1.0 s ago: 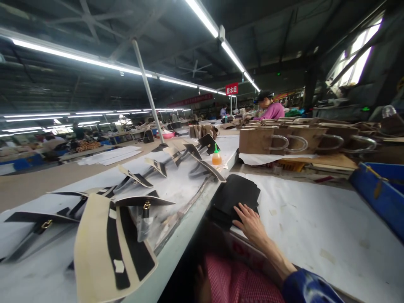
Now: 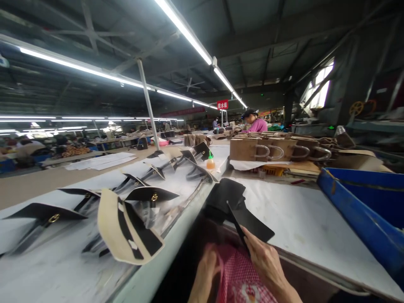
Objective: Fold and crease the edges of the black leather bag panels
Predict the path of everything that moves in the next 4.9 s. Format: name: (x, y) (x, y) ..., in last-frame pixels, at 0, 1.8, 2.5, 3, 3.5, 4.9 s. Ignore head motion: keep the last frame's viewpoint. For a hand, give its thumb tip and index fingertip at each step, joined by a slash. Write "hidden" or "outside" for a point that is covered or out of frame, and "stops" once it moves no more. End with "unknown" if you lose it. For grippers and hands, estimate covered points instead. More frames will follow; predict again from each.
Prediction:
black leather panel: (247, 224) (227, 266) outside outside outside outside
beige-backed bag flap with black strips: (128, 229) (67, 267) (161, 275) (248, 282) (244, 285) (271, 286)
right hand: (247, 240)/(239, 227) (237, 256)/(231, 249) (256, 294)/(247, 291) outside/(224, 302) outside (235, 300)/(237, 302)

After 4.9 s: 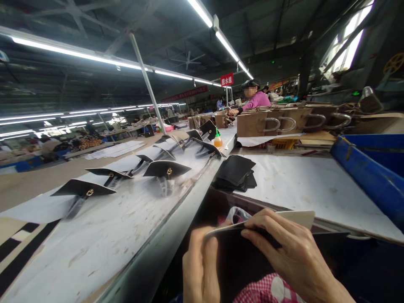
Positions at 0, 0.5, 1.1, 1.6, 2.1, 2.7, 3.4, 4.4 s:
black leather panel: (249, 259) (241, 251) (249, 255) (240, 253) (241, 261) (242, 250) (240, 251) (254, 252)
beige-backed bag flap with black strips: (278, 221) (247, 214) (236, 227) (230, 219) (262, 214) (244, 215) (235, 230) (244, 220)
left hand: (211, 236)/(217, 231) (209, 234)/(213, 231) (213, 238)/(214, 233) (204, 228)/(209, 225) (219, 234)/(225, 236) (224, 239)/(231, 245) (223, 228)/(229, 230) (226, 249)/(238, 231)
right hand: (246, 227)/(248, 229) (252, 213)/(257, 210) (255, 213)/(247, 213) (248, 214)/(249, 220) (235, 230)/(234, 232) (244, 215)/(249, 220) (237, 221)/(233, 220) (268, 212)/(274, 220)

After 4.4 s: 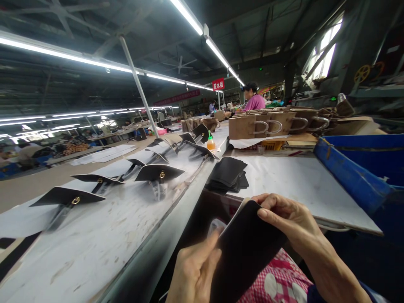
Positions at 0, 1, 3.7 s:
black leather panel: (245, 248) (254, 257) hidden
beige-backed bag flap with black strips: (235, 219) (244, 220) hidden
left hand: (218, 247)/(230, 229) (236, 227)/(245, 229) (180, 217)/(183, 223)
right hand: (256, 209)/(262, 217) (248, 219)/(255, 232) (250, 172)/(251, 170)

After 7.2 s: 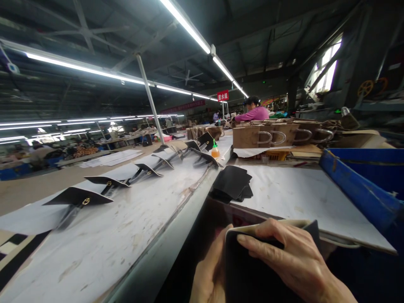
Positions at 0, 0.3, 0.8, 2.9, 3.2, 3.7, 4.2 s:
black leather panel: (260, 271) (260, 271) (259, 272) (245, 256) (259, 256) (231, 244) (247, 253)
beige-backed bag flap with black strips: (252, 229) (248, 230) (244, 234) (226, 230) (236, 227) (236, 205) (240, 214)
left hand: (230, 252)/(230, 228) (231, 254)/(229, 228) (223, 241)/(221, 229) (207, 242)/(211, 233) (224, 234)/(230, 224) (207, 228)/(207, 226) (213, 254)/(220, 247)
right hand: (254, 245)/(240, 238) (256, 241)/(238, 234) (244, 240)/(227, 233) (249, 218)/(244, 225) (246, 218)/(242, 227) (265, 213)/(262, 211) (267, 206)/(267, 214)

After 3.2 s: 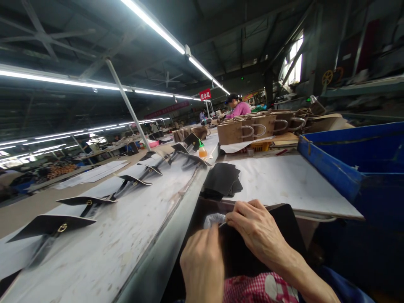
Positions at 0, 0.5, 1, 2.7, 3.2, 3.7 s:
black leather panel: (246, 251) (219, 244) (233, 250) (245, 256) (246, 257) (252, 264)
beige-backed bag flap with black strips: (224, 225) (222, 203) (224, 213) (232, 218) (235, 220) (236, 222)
left hand: (213, 235)/(218, 224) (195, 233)/(196, 230) (200, 260)/(207, 251) (220, 244)/(225, 242) (223, 241)/(230, 229) (229, 225)/(237, 226)
right hand: (230, 215)/(228, 225) (246, 208)/(244, 206) (247, 201)/(250, 207) (244, 212)/(252, 222) (248, 211)/(258, 226) (241, 219)/(251, 235)

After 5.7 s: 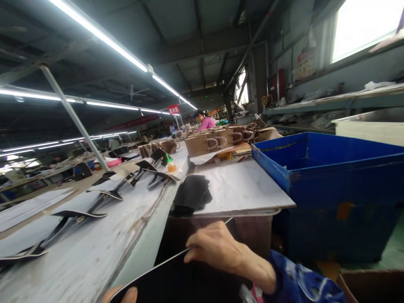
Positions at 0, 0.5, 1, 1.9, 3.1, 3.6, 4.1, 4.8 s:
black leather panel: (177, 282) (204, 268) (289, 143) hidden hidden hidden hidden hidden
black leather panel: hidden hidden hidden (164, 244) hidden hidden outside (194, 300)
beige-backed bag flap with black strips: (167, 263) (191, 253) (289, 141) hidden hidden hidden hidden hidden
beige-backed bag flap with black strips: hidden hidden hidden hidden hidden hidden (159, 289) (179, 259)
right hand: (186, 264)/(190, 247) (226, 243)/(227, 244) (271, 155)/(255, 158) (184, 279)/(168, 272) unknown

